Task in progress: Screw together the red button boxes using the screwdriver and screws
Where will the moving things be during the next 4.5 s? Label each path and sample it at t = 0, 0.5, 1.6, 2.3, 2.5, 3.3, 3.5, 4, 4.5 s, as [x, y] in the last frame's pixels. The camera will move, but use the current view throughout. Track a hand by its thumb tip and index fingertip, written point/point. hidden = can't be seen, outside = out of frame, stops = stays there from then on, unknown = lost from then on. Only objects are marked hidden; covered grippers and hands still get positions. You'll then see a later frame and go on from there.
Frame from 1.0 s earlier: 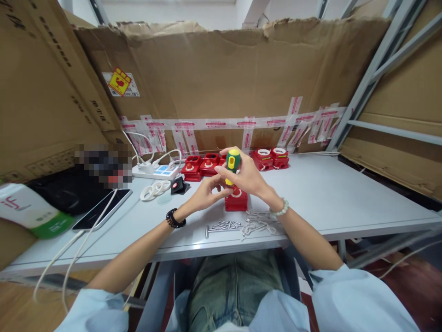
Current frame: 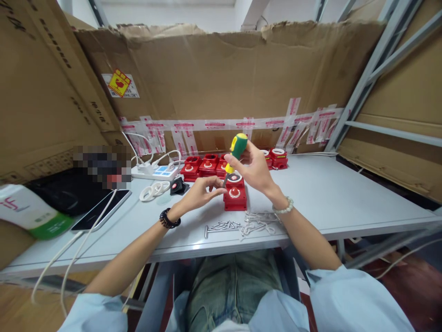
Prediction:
green and yellow screwdriver: [235, 152] [242, 149] [258, 149] [252, 159] [264, 155] [277, 152] [276, 153] stops
red button box lid: [235, 188] [235, 188] [237, 186] [231, 168] [241, 162] [254, 151] [253, 151] [253, 152] [250, 154]
white plastic ring: [235, 178] [235, 178] [237, 178] [230, 158] [242, 149] [258, 138] [257, 139] [256, 139] [253, 142]
round glass disc: hidden hidden hidden hidden hidden [237, 181] [237, 180] [212, 169] [155, 184]
left hand: [228, 191]/[223, 192] [230, 232]/[226, 227] [240, 192]/[239, 166] [232, 169]/[224, 150] [233, 166]/[226, 152] [240, 185]/[243, 178] [238, 181]/[243, 179] [216, 170]/[219, 169] [161, 183]/[162, 182]
right hand: [224, 157]/[232, 153] [230, 152]/[239, 150] [250, 150]/[256, 153] [236, 153]/[243, 163] [250, 142]/[256, 151] [267, 134]/[272, 143] [267, 135]/[271, 143] [264, 135]/[270, 143] [261, 136]/[269, 146]

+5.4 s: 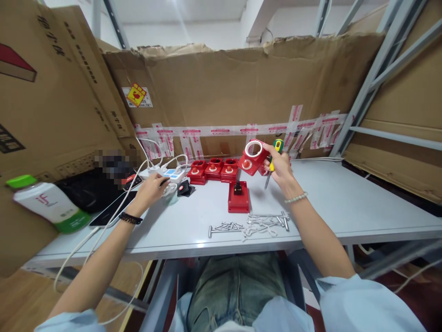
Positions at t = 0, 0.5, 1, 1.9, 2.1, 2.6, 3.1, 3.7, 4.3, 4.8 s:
green and yellow screwdriver: [274, 157] [273, 158] [255, 161] [248, 172] [242, 168] [241, 174] [249, 167] [242, 173] [245, 170] [245, 171]
red button box lid: [251, 159] [250, 161] [235, 170] [236, 171] [230, 166] [228, 169] [236, 164] [229, 168] [233, 165] [234, 165]
white plastic ring: [253, 148] [252, 150] [232, 166] [225, 167] [222, 164] [221, 168] [229, 162] [222, 168] [226, 166] [225, 166]
round glass disc: [161, 184] [165, 190] [172, 200] stops
left hand: [169, 181]/[169, 181] [193, 179]/[194, 172] [238, 171]/[236, 155] [226, 171]/[227, 157] [220, 160]/[224, 164] [222, 158]/[214, 178] [230, 169]/[225, 178] [221, 159]/[225, 167] [224, 162]/[217, 180] [228, 170]/[229, 156]
right hand: [262, 144]/[267, 150] [259, 145]/[265, 152] [237, 159]/[250, 165] [233, 169]/[235, 172] [226, 182]/[230, 158] [227, 185]/[229, 158] [232, 174]/[238, 153] [227, 182]/[232, 158] [228, 179]/[234, 157] [229, 177]/[235, 156]

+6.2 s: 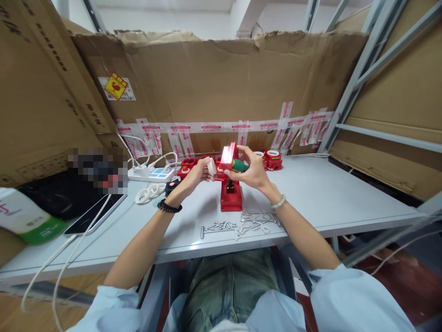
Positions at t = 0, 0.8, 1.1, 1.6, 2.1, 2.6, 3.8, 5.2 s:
green and yellow screwdriver: [240, 166] [236, 168] [235, 169] [242, 161] [240, 164] [240, 171] [262, 157] [258, 158]
red button box lid: [228, 159] [226, 161] [225, 162] [233, 155] [226, 164] [228, 190] [253, 178] [237, 162]
red button box base: [231, 198] [231, 198] [231, 198] [231, 198] [231, 198] [231, 198] [254, 190] [237, 171]
white plastic ring: [211, 166] [155, 189] [151, 188] [153, 188] stops
left hand: [211, 158]/[213, 171] [164, 191]/[161, 183] [155, 192]/[152, 182] [188, 181]/[187, 167] [232, 179]/[220, 151] [236, 200]/[224, 180] [250, 191]/[252, 173] [228, 188]/[231, 172]
right hand: [225, 172]/[232, 148] [223, 174]/[230, 151] [223, 174]/[230, 151] [229, 164]/[235, 146] [232, 157]/[234, 156] [234, 180]/[238, 178] [257, 162]/[261, 163] [257, 163]/[261, 159]

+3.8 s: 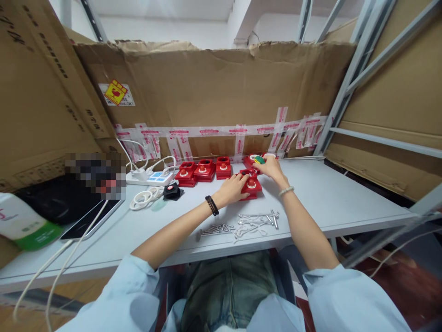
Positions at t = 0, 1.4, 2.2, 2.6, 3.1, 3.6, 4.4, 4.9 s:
green and yellow screwdriver: [259, 160] [255, 161] [252, 183] [218, 190] [247, 167] [245, 178] [248, 184] [249, 195]
red button box lid: [250, 181] [235, 165] stops
red button box base: [251, 193] [234, 175] stops
red button box with white ring: [251, 162] [254, 168] [242, 190] [211, 196] [208, 197] stops
left hand: [248, 194]/[249, 176] [226, 191]/[229, 175] [230, 199]/[231, 178] [222, 206]/[225, 185] [223, 203]/[226, 178] [226, 204]/[225, 200] stops
right hand: [255, 165]/[258, 166] [255, 166]/[259, 162] [256, 189]/[252, 186] [221, 195]/[219, 193] [237, 160]/[247, 169] [240, 175]/[244, 176] [245, 179]/[246, 181] [247, 189]/[248, 189]

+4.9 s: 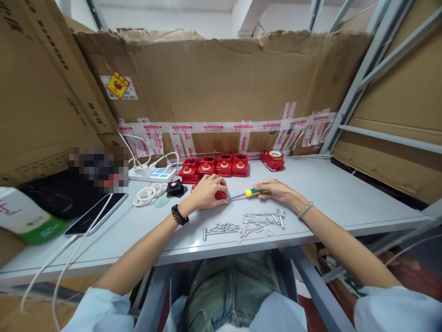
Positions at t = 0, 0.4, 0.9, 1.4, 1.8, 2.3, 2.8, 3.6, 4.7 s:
green and yellow screwdriver: [253, 193] [253, 192] [252, 193] [249, 190] [249, 188] [251, 188] [249, 191] [236, 187] [231, 194]
red button box with white ring: [213, 195] [213, 195] [213, 195] [213, 195] [213, 195] [213, 195] [213, 195] [209, 192] [197, 179]
left hand: [229, 202]/[226, 198] [229, 201]/[226, 197] [227, 204]/[229, 197] [224, 203]/[225, 197] [224, 201]/[225, 197] [224, 201]/[225, 197] [224, 200]/[224, 197] [225, 198]/[228, 179] [213, 182]/[213, 158]
right hand: [252, 187]/[252, 187] [249, 192]/[258, 198] [246, 193]/[252, 198] [243, 191]/[247, 194] [243, 193]/[244, 194] [246, 197]/[244, 193] [240, 196]/[244, 196] [225, 194]/[229, 196] [227, 198]/[227, 197]

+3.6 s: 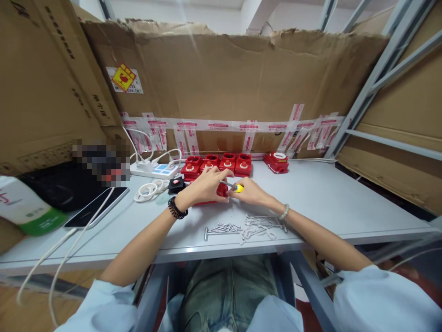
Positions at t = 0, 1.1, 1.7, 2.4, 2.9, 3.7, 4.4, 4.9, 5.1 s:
green and yellow screwdriver: [240, 188] [234, 195] [283, 207] [246, 184] [248, 156] [248, 166] [240, 165] stops
red button box with white ring: [213, 192] [201, 178] [214, 198] [221, 201] stops
left hand: [228, 199]/[232, 180] [217, 181]/[217, 157] [233, 208]/[238, 181] [228, 178]/[230, 161] [228, 173]/[225, 176] [236, 207]/[236, 189] [236, 207]/[232, 192] [236, 207]/[232, 192] [238, 206]/[235, 190]
right hand: [228, 194]/[232, 197] [230, 198]/[229, 197] [277, 220]/[276, 215] [233, 171]/[231, 163] [247, 150]/[240, 160] [240, 162]/[246, 159] [232, 164]/[236, 157] [222, 167]/[227, 154] [227, 172]/[222, 152]

